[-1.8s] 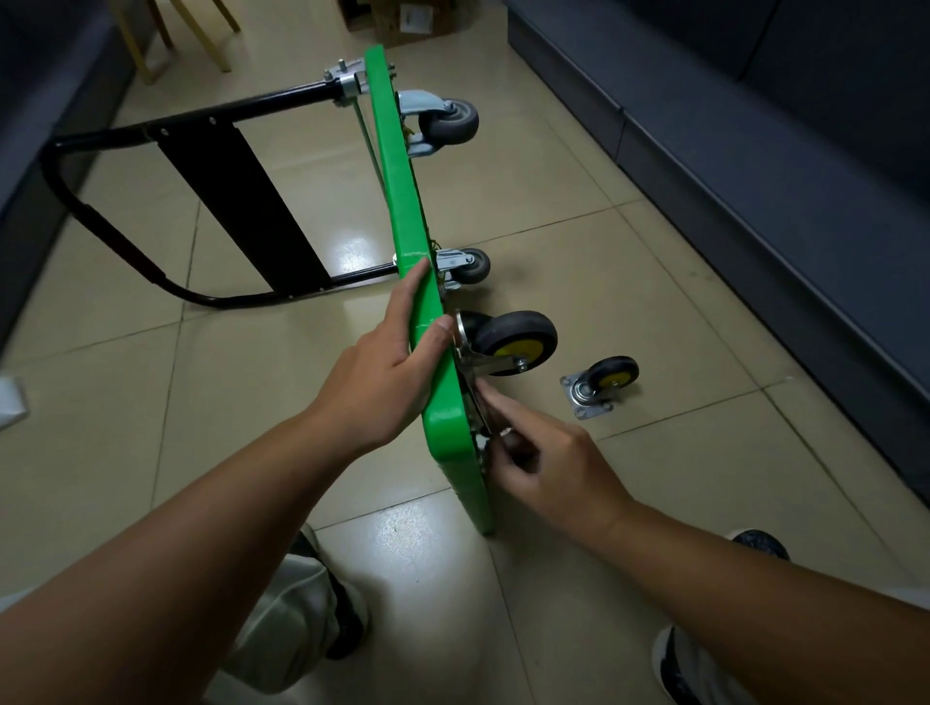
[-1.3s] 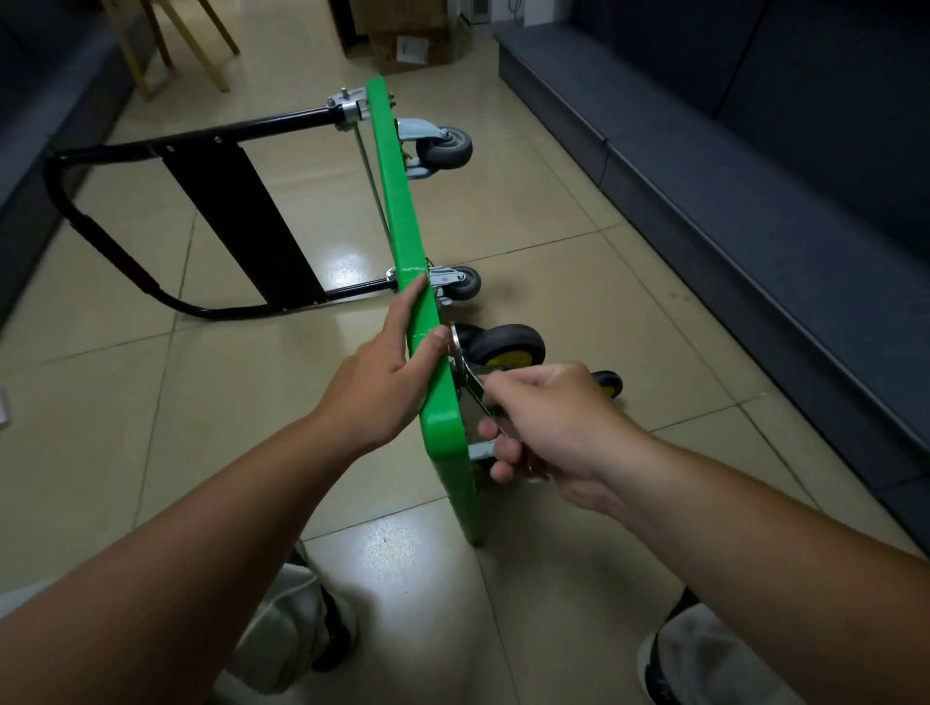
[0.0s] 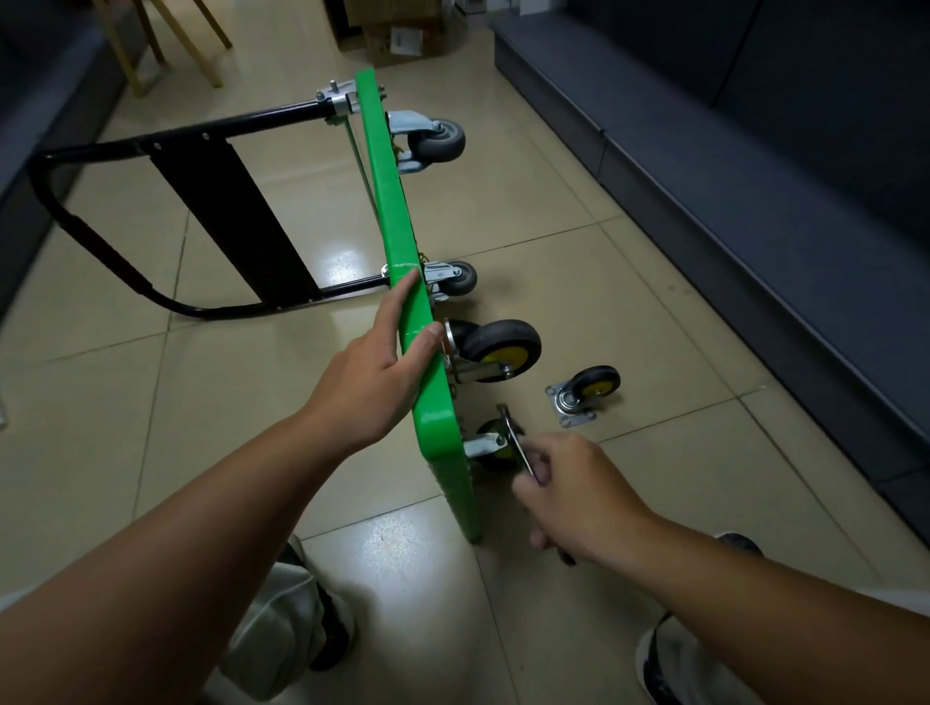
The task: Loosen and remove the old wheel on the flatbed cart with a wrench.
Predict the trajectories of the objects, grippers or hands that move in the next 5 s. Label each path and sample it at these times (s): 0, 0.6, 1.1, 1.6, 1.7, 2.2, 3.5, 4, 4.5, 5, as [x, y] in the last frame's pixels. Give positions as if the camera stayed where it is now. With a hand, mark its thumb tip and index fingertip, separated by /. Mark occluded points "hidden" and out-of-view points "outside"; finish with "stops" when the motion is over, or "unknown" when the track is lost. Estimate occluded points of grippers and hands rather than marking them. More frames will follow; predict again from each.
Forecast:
silver open-end wrench: [530, 472] [486, 412] [464, 422] [517, 463] [501, 420] [477, 426] [502, 398] [480, 414] [472, 432] [544, 456]
right hand: [519, 465]/[500, 460] [469, 374]/[442, 372] [464, 431]/[450, 366] [512, 455]/[489, 427] [504, 418]/[485, 392] [467, 398]/[447, 399] [504, 384]/[498, 397] [473, 392]/[454, 414] [464, 427]/[451, 401] [531, 449]/[524, 449]

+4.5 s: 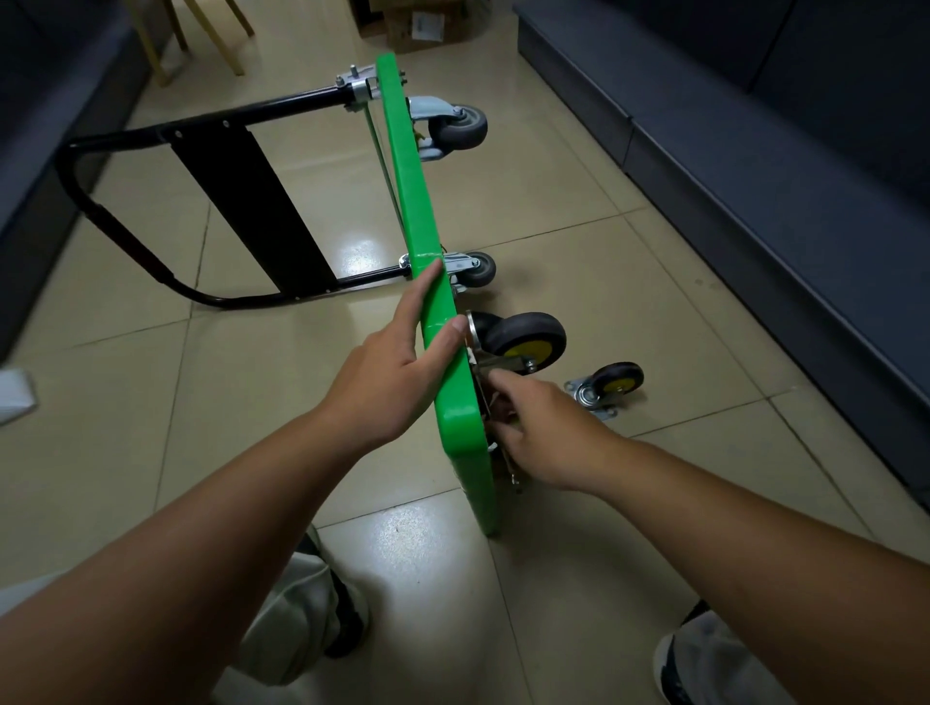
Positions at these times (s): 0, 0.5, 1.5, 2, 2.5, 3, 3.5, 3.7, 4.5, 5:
silver open-end wrench: [494, 429] [568, 456] [511, 426] [501, 417] [522, 412] [504, 431] [503, 424] [562, 469] [526, 400] [500, 386]
right hand: [486, 424]/[473, 397] [554, 449]/[547, 447] [493, 414]/[471, 395] [506, 437]/[502, 410] [513, 377]/[497, 397] [490, 419]/[473, 405] [523, 452]/[515, 436] [550, 462]/[554, 468] [509, 378]/[500, 385] [479, 365]/[466, 385]

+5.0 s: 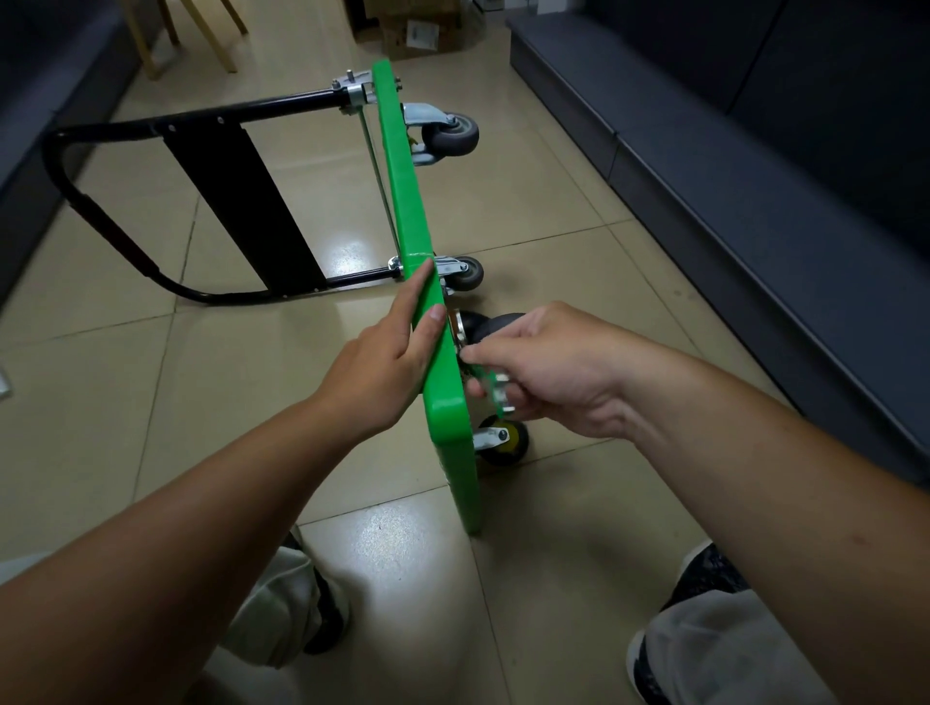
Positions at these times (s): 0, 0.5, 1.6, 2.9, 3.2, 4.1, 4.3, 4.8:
silver open-end wrench: [487, 379] [483, 433] [496, 398] [524, 403] [501, 389] [479, 420] [491, 421] [494, 435]
left hand: [438, 304]/[432, 253] [441, 308]/[433, 256] [443, 308]/[434, 256] [440, 307]/[432, 256] [441, 308]/[433, 257] [442, 309]/[432, 257] [444, 310]/[434, 257] [450, 331]/[430, 273]
right hand: [467, 359]/[455, 377] [473, 423]/[457, 404] [494, 381]/[489, 402] [525, 381]/[535, 417] [495, 374]/[502, 399] [469, 421]/[454, 358] [492, 428]/[469, 387] [496, 439]/[488, 438]

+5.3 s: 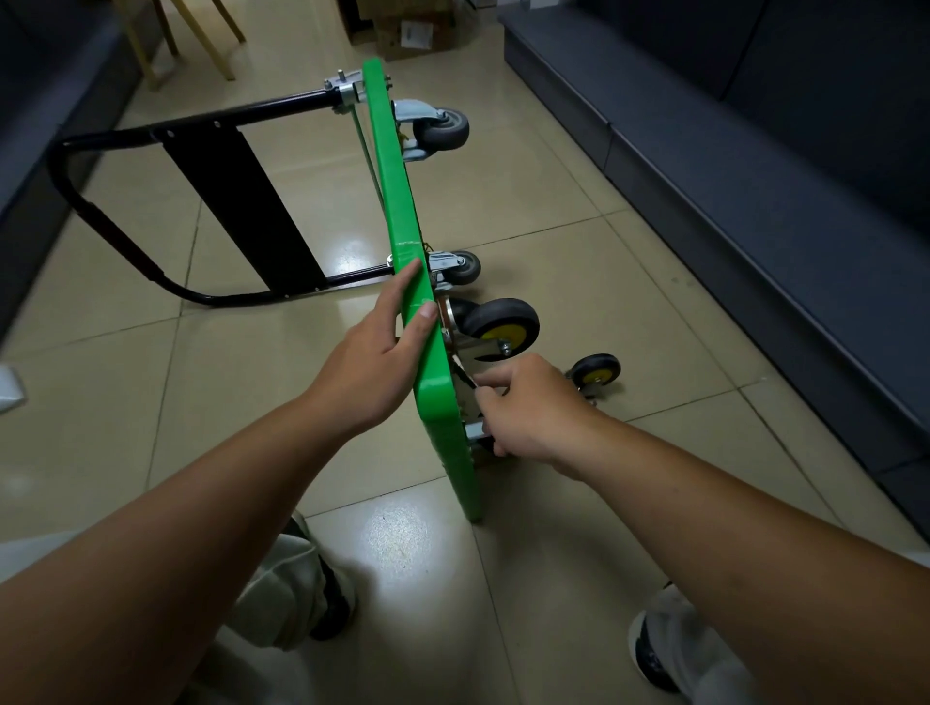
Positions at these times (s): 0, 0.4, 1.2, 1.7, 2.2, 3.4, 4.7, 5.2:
silver open-end wrench: [478, 390] [481, 408] [472, 429] [484, 401] [476, 422] [503, 370] [478, 414] [499, 414]
right hand: [483, 388]/[466, 380] [476, 391]/[457, 392] [465, 407]/[440, 390] [478, 387]/[448, 400] [465, 406]/[440, 398] [488, 353]/[468, 360] [474, 398]/[450, 346] [504, 422]/[476, 375]

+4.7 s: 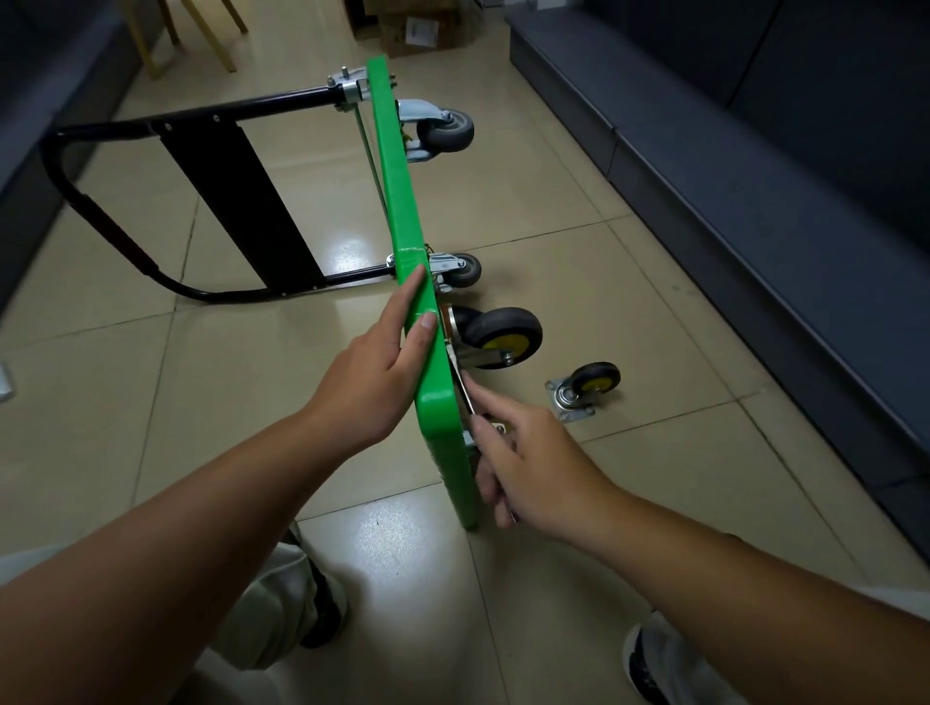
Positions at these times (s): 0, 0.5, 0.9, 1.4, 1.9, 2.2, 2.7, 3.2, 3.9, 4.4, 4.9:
silver open-end wrench: [478, 429] [499, 428] [485, 383] [479, 393] [467, 398] [468, 432] [496, 426] [484, 410] [472, 424] [457, 389] [496, 419]
left hand: [428, 313]/[423, 259] [432, 313]/[424, 257] [428, 313]/[420, 259] [425, 314]/[420, 259] [425, 314]/[420, 260] [425, 316]/[420, 260] [431, 316]/[425, 258] [433, 315]/[427, 261] [427, 316]/[421, 260] [433, 315]/[422, 262] [438, 413]/[407, 274]
right hand: [473, 412]/[451, 358] [503, 436]/[476, 387] [484, 375]/[468, 352] [460, 370]/[443, 378] [452, 372]/[437, 381] [459, 422]/[447, 369] [510, 450]/[503, 443] [475, 381]/[466, 350] [462, 413]/[445, 362] [464, 416]/[455, 351] [499, 432]/[486, 386]

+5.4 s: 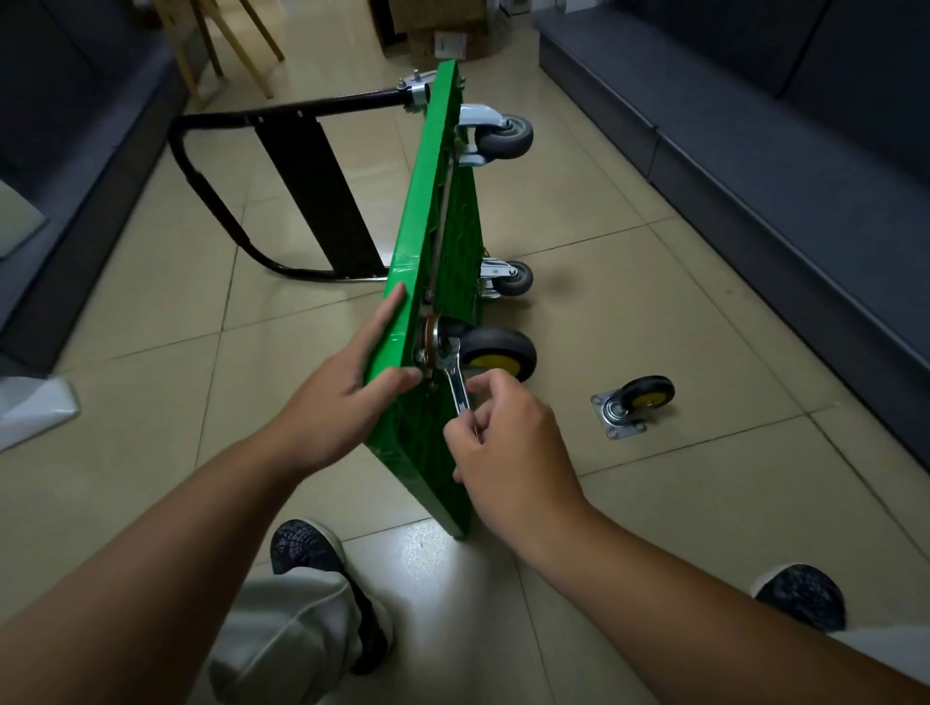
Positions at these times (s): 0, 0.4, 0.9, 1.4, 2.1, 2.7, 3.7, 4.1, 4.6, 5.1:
silver open-end wrench: [465, 410] [441, 412] [438, 437] [505, 456] [444, 424] [439, 426] [443, 436] [457, 412] [569, 503] [574, 531]
green flatbed cart with black handle: [433, 269] [426, 272] [424, 272] [428, 273] [429, 275] [424, 275] [422, 276] [425, 277] [441, 276] [433, 290]
left hand: [415, 369]/[408, 274] [394, 338]/[410, 273] [397, 340]/[412, 274] [398, 336]/[413, 273] [406, 341]/[420, 277] [406, 338]/[418, 275] [403, 337]/[415, 274] [406, 336]/[418, 274] [431, 359]/[416, 277] [419, 364]/[412, 283]
right hand: [462, 410]/[459, 387] [442, 416]/[429, 410] [432, 441]/[420, 397] [506, 468]/[488, 412] [446, 415]/[430, 439] [434, 406]/[414, 421] [438, 435]/[436, 383] [463, 430]/[453, 373] [564, 512]/[569, 493] [565, 544]/[577, 537]

